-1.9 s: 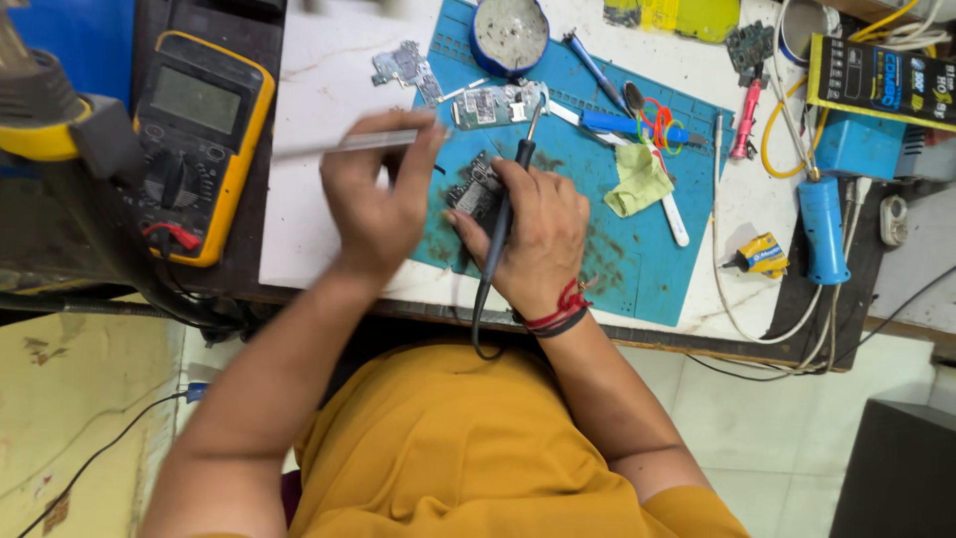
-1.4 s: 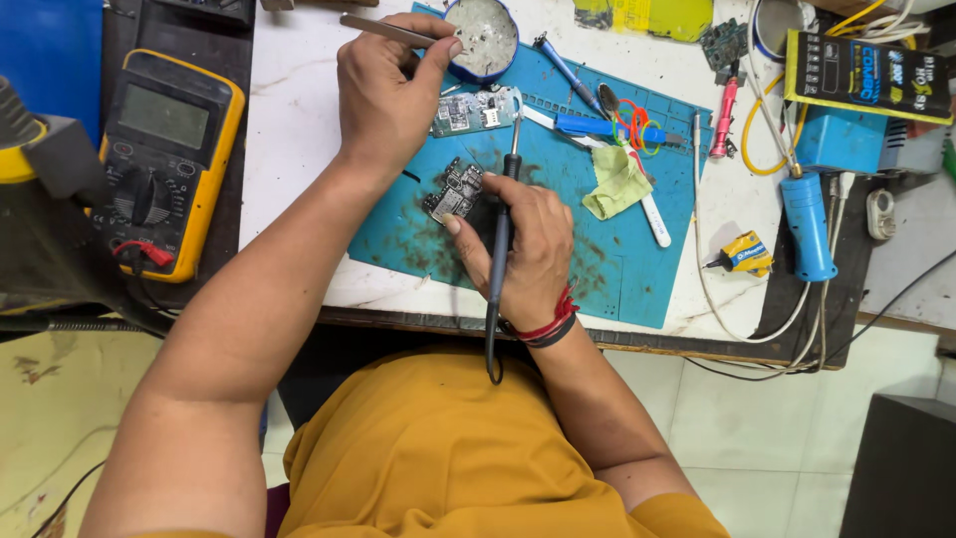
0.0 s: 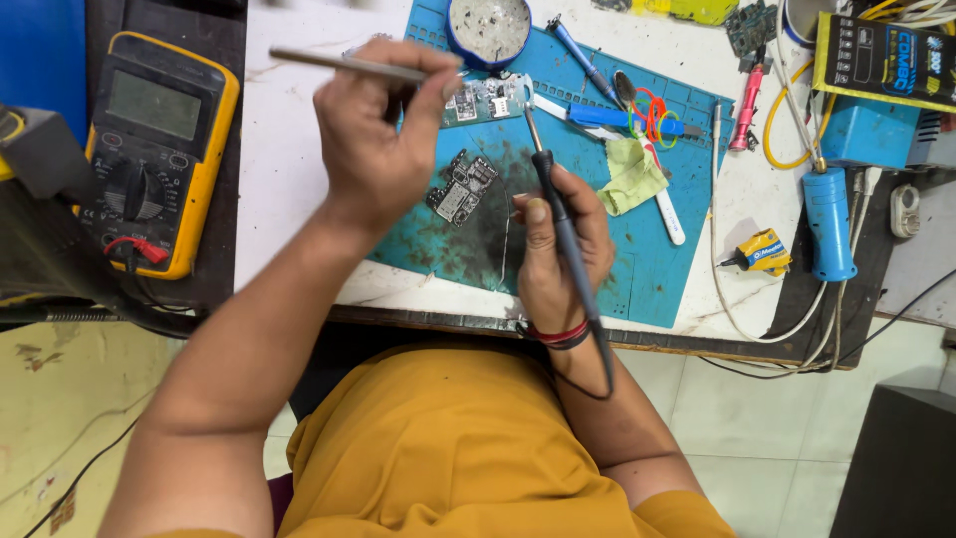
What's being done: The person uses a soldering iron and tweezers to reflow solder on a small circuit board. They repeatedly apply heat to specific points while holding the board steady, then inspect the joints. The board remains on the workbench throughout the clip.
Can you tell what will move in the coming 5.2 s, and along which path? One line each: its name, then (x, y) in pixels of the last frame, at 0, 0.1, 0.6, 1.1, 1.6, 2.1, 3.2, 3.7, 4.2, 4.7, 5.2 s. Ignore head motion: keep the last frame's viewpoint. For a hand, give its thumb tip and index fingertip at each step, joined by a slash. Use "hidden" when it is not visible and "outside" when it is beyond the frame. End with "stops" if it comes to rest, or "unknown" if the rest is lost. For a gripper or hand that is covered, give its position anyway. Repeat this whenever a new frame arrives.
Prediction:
grey soldering iron: (565, 232) (572, 241) (567, 279) (555, 271) (549, 271) (546, 270) (552, 293) (556, 295) (562, 298) (571, 298) (572, 297)
metal tweezers: (366, 67) (364, 133) (382, 202) (392, 201) (386, 201) (388, 196) (393, 220) (402, 222) (409, 225) (417, 225) (419, 223)
small dark circuit board: (462, 187) (462, 187) (456, 186) (453, 177) (449, 179) (451, 174) (460, 198) (465, 202) (472, 204) (479, 204) (481, 201)
left hand: (448, 77)/(445, 73) (446, 139)/(443, 133) (443, 203)/(438, 201) (442, 199)/(435, 197) (437, 199)/(430, 197) (439, 193)/(432, 193) (447, 214)/(439, 214) (450, 217)/(443, 218) (457, 221)/(450, 221) (465, 221)/(456, 219) (467, 219)/(459, 217)
right hand: (534, 203)/(555, 170) (539, 211)/(554, 177) (529, 240)/(529, 234) (509, 233)/(513, 237) (504, 235)/(508, 236) (502, 233)/(506, 234) (509, 255)/(512, 253) (510, 259)/(517, 257) (519, 262)/(523, 260) (528, 262)/(532, 260) (530, 260)/(535, 260)

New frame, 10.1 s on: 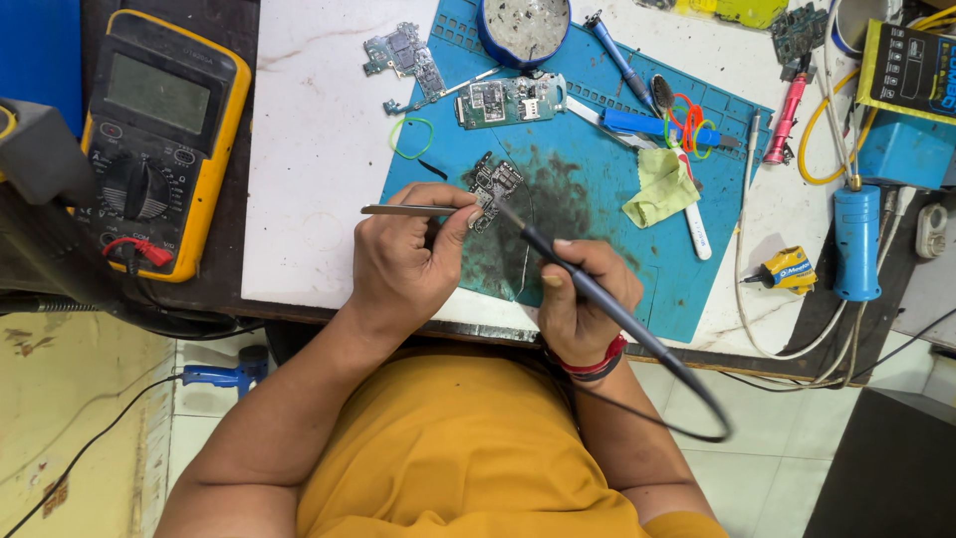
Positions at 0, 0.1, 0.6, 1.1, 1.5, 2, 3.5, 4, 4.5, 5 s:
grey soldering iron: (593, 290) (600, 298) (586, 295) (584, 297) (585, 299) (590, 303) (597, 305) stops
right hand: (540, 264)/(564, 247) (544, 262)/(558, 252) (532, 254)/(549, 251) (532, 255)/(546, 252) (538, 258)/(548, 257) (542, 260)/(553, 259) (548, 262)/(556, 265) stops

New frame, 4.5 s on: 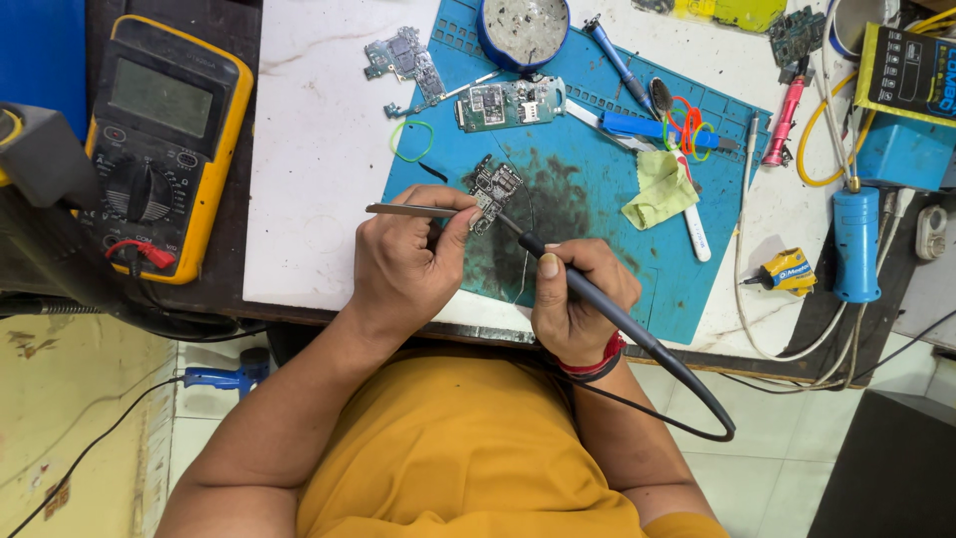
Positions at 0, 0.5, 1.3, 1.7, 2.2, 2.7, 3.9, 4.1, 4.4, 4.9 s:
grey soldering iron: (593, 296) (592, 299) (592, 298) (592, 300) (592, 299) (593, 302) (593, 302) (593, 303) (557, 281) (544, 273)
small dark circuit board: (491, 190) (492, 193) (491, 195) (491, 195) (493, 196) (495, 200) (496, 201) (496, 202) (498, 204) (501, 211)
right hand: (548, 249)/(553, 253) (544, 253)/(551, 257) (546, 254)/(554, 256) (550, 256)/(555, 258) (547, 258)/(553, 260) (550, 258)/(555, 260) (547, 262)/(555, 261) (546, 262)/(554, 261) (528, 252)/(541, 225) (513, 253)/(529, 221)

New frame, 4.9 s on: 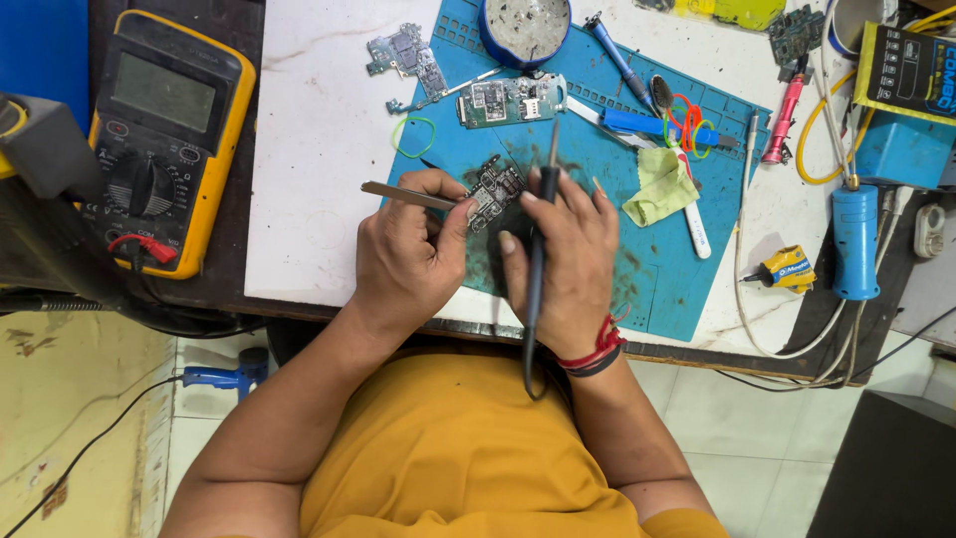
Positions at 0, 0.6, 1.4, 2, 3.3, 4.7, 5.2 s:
grey soldering iron: (538, 254) (579, 275) (589, 286) (592, 288) (540, 258) (589, 278) (601, 275)
metal tweezers: (418, 199) (415, 199) (426, 202) (429, 200) (426, 187) stops
right hand: (507, 235)/(523, 201) (544, 237)/(567, 218) (543, 249)/(548, 245) (545, 249)/(548, 245) (520, 223)/(534, 187) (547, 243)/(552, 242) (553, 244)/(589, 227)

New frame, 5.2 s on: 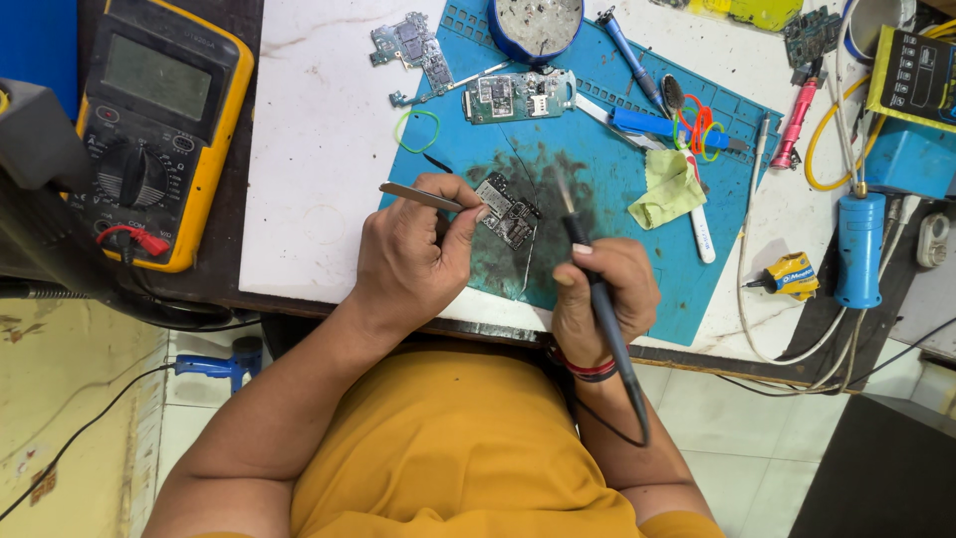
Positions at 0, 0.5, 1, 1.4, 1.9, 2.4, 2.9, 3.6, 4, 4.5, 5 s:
grey soldering iron: (600, 299) (599, 299) (594, 299) (592, 297) (593, 294) (589, 296) (587, 295) (586, 294) (586, 295) (579, 288) (523, 252)
small dark circuit board: (506, 209) (508, 206) (507, 206) (506, 204) (506, 202) (504, 202) (504, 200) (502, 201) (500, 204) (497, 206) (489, 201)
right hand: (553, 265)/(591, 249) (553, 260)/(561, 256) (543, 259)/(554, 258) (542, 255)/(553, 257) (543, 251)/(552, 250) (541, 254)/(548, 255) (540, 251)/(547, 252) (539, 252)/(547, 253) (537, 253)/(545, 252) (540, 246)/(547, 235) (523, 232)/(507, 190)

